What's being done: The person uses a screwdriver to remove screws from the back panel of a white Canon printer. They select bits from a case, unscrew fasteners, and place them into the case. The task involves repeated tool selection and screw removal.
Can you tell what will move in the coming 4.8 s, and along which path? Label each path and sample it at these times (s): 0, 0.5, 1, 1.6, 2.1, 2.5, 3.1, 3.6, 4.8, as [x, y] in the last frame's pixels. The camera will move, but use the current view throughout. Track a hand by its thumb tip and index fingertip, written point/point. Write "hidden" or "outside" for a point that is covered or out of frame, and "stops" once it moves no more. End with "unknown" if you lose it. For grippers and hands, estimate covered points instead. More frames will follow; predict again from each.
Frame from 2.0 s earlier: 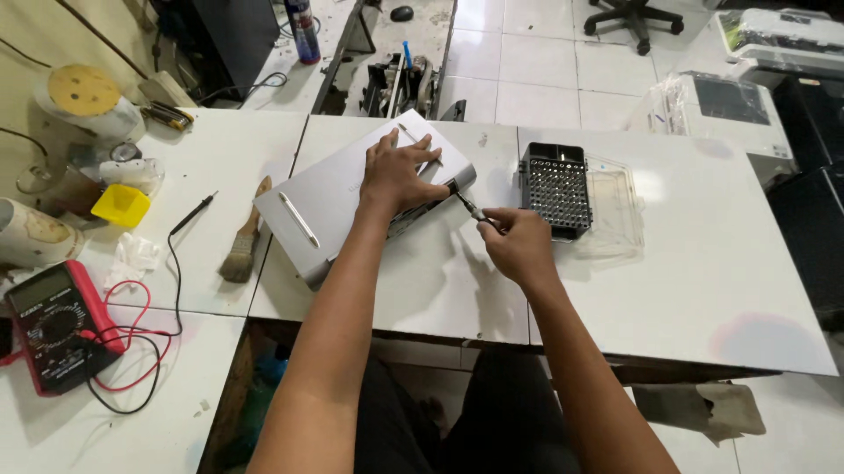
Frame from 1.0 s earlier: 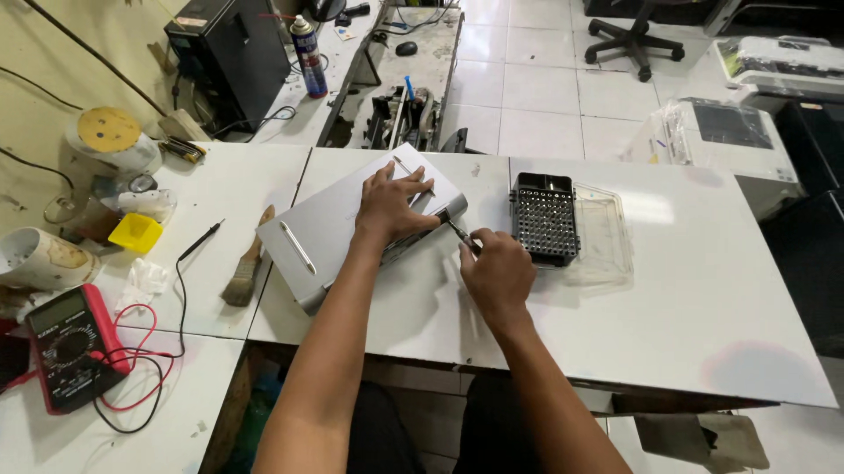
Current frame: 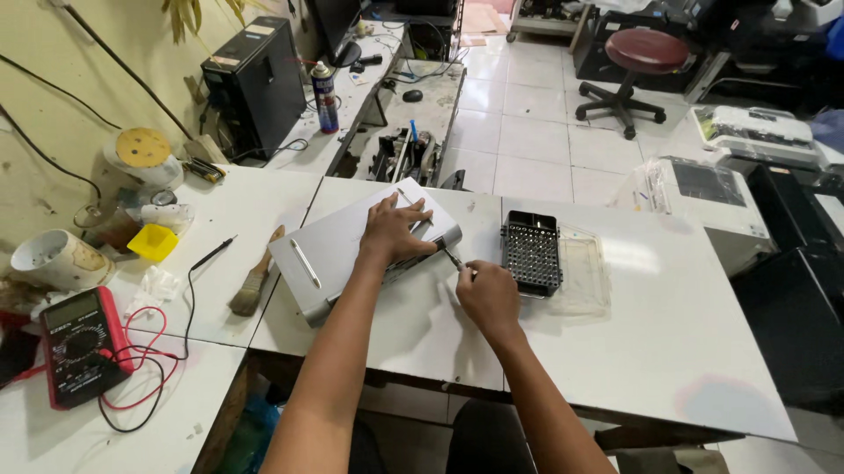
right hand: [468, 270]/[466, 270] [456, 270]/[454, 286] [468, 278]/[467, 260] [462, 272]/[462, 267] [460, 268]/[465, 270] [458, 271]/[463, 263] [462, 266]/[467, 279] [468, 271]/[463, 273] [468, 273]/[466, 269]

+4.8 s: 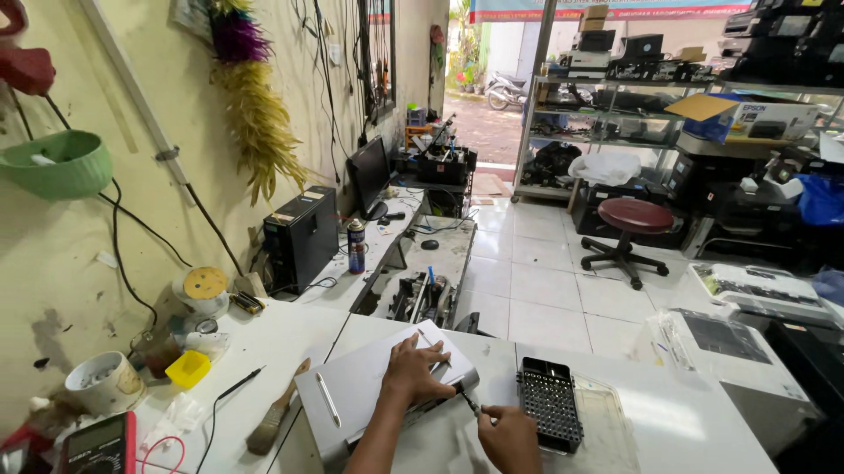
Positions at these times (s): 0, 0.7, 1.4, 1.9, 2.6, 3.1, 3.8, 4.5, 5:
black and silver screwdriver: [479, 412] [477, 416] [477, 414] [477, 421] [480, 434] [473, 428] [466, 433] [488, 427] [501, 427]
small metal screwdriver bit: [463, 394] [460, 394] [459, 394] [460, 396] [463, 395] [456, 395] [445, 400] [473, 385] [490, 379]
left hand: [452, 392]/[451, 356] [447, 393]/[449, 358] [449, 394]/[448, 357] [448, 394]/[448, 358] [444, 393]/[443, 359] [437, 398]/[451, 360] [439, 405]/[450, 367] [411, 384]/[410, 390] [415, 382]/[412, 386]
right hand: [483, 415]/[481, 410] [480, 412]/[474, 416] [479, 417]/[477, 414] [475, 429]/[477, 416] [478, 448]/[480, 423] [472, 448]/[472, 421] [465, 445]/[465, 424] [487, 435]/[489, 418] [501, 433]/[501, 421]

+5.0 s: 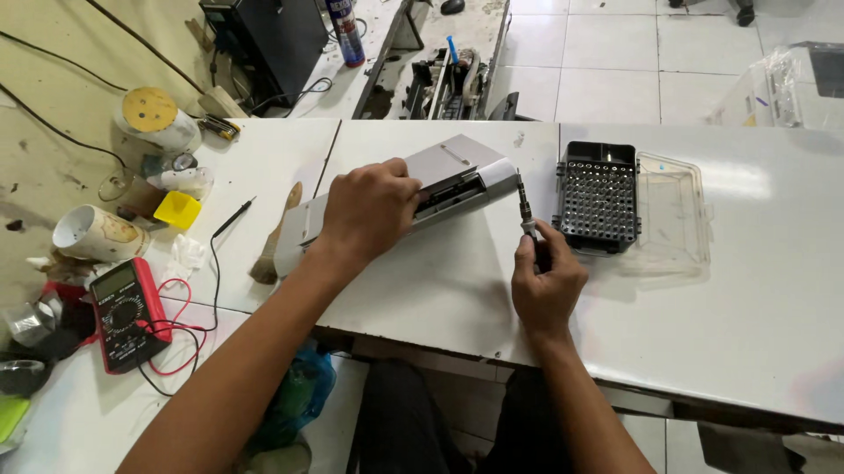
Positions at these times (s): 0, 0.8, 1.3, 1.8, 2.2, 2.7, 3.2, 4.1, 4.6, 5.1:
silver-white Canon printer: [393, 208] [401, 224] stops
black and silver screwdriver: [531, 230] [531, 228] [528, 228] [525, 224] [526, 226] [525, 227] [524, 227] [524, 228] [528, 226] [517, 243]
small metal screwdriver bit: [518, 174] [524, 179] [519, 178] [517, 177] [517, 178] [515, 178] [513, 177] [512, 174] [516, 178] [575, 185]
left hand: [413, 191]/[412, 197] [453, 249]/[460, 214] [493, 222]/[489, 199] [488, 224]/[487, 198] [490, 225]/[495, 188] [487, 217]/[484, 199] [489, 217]/[484, 194] [496, 196]/[493, 183] [519, 173]/[520, 151] [567, 193]/[588, 179]
right hand: [531, 237]/[532, 223] [527, 241]/[539, 215] [526, 238]/[534, 217] [523, 238]/[531, 216] [524, 239]/[532, 217] [524, 239]/[530, 218] [520, 240]/[530, 219] [517, 238]/[522, 233] [522, 235]/[522, 228] [512, 241]/[512, 236]

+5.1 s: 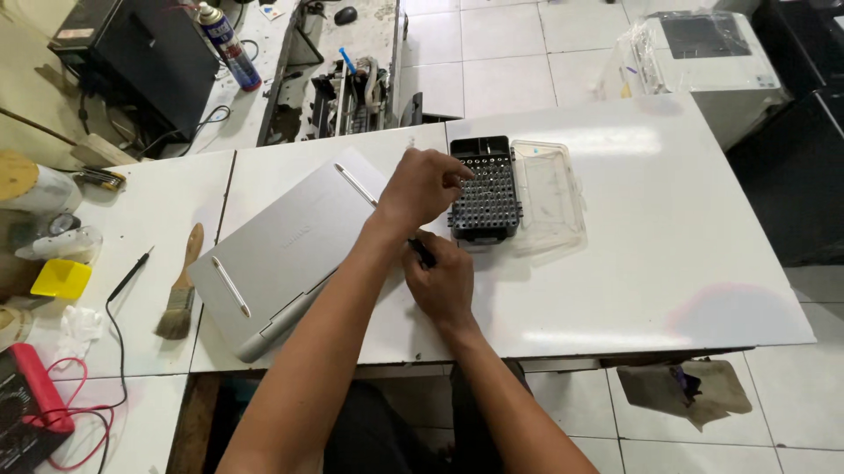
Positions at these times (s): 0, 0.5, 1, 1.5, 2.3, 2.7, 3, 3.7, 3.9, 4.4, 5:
black and silver screwdriver: [418, 248] [421, 249] [425, 247] [415, 235] [416, 227] [416, 231] [416, 230] [422, 227] [423, 225] [413, 232] [444, 228]
left hand: [455, 191]/[470, 174] [461, 187]/[472, 169] [453, 189]/[469, 172] [384, 245]/[364, 201] [370, 252]/[368, 225] [358, 263]/[354, 216] [360, 261]/[354, 216] [361, 247]/[358, 213] [350, 251]/[352, 212] [364, 260]/[351, 213] [372, 258]/[356, 216]
right hand: [412, 246]/[412, 241] [414, 246]/[412, 244] [412, 242]/[417, 238] [410, 246]/[418, 229] [415, 245]/[422, 229] [413, 243]/[420, 229] [414, 244]/[421, 229] [418, 237]/[424, 224] [423, 235]/[424, 226] [411, 241]/[415, 236] [435, 223]/[444, 236]

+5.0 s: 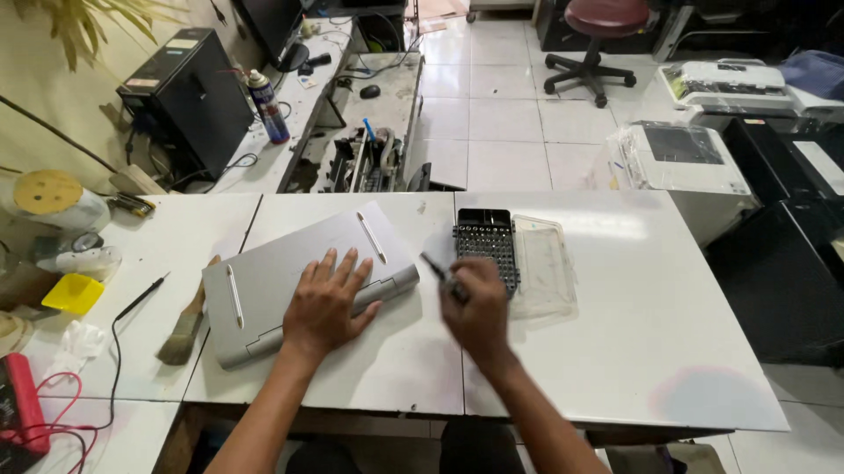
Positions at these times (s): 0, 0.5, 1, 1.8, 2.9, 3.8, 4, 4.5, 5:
black and silver screwdriver: [451, 283] [490, 252] [505, 237] [491, 235] [489, 232] [488, 231] [482, 237] [469, 234] [472, 234]
black bit case with clear lid: [485, 250] [459, 281] [461, 274] [463, 278] [463, 275] stops
small metal screwdriver bit: hidden hidden hidden hidden hidden [446, 249] [425, 223] stops
left hand: [380, 305]/[370, 264] [380, 249]/[378, 251] [429, 254]/[436, 249] [436, 255]/[437, 255] [456, 283]/[454, 278] [450, 252]/[450, 246] [418, 220]/[421, 217] stops
right hand: [444, 277]/[451, 290] [473, 257]/[481, 283] [483, 242]/[472, 241] [474, 229]/[485, 253] [475, 227]/[483, 251] [473, 223]/[487, 248] [465, 234]/[491, 253] stops

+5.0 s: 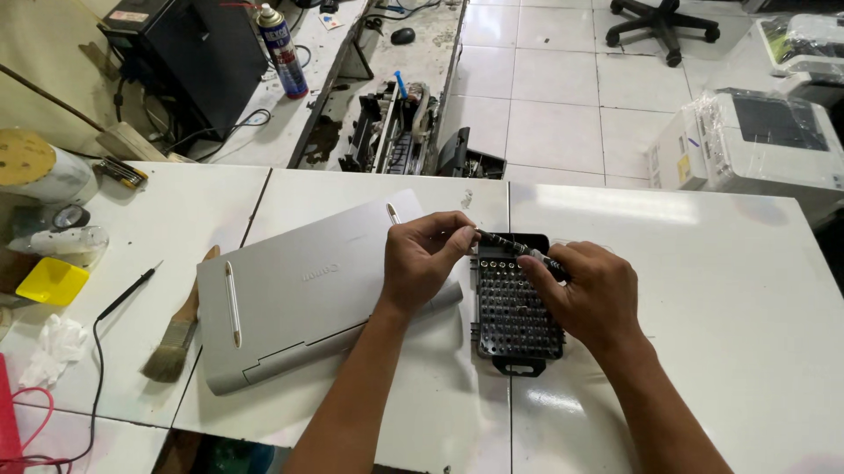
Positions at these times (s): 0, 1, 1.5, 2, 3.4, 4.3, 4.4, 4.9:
black and silver screwdriver: [538, 257] [551, 250] [535, 272] [557, 267] [528, 256] [558, 249] [561, 252] [484, 380]
small metal screwdriver bit: [477, 232] [489, 225] [492, 258] [517, 254] [477, 229] [513, 209] [519, 206] [450, 330]
left hand: [468, 229]/[472, 224] [479, 233]/[479, 228] [491, 257]/[498, 247] [515, 257]/[517, 246] [473, 228]/[478, 222] [388, 330]/[423, 264] [389, 327]/[422, 262] [412, 305]/[405, 258]
right hand: [525, 253]/[555, 280] [537, 248]/[569, 277] [519, 267]/[515, 250] [519, 266]/[514, 262] [523, 263]/[521, 239] [556, 247]/[551, 236] [559, 254]/[548, 253] [488, 405]/[481, 366]

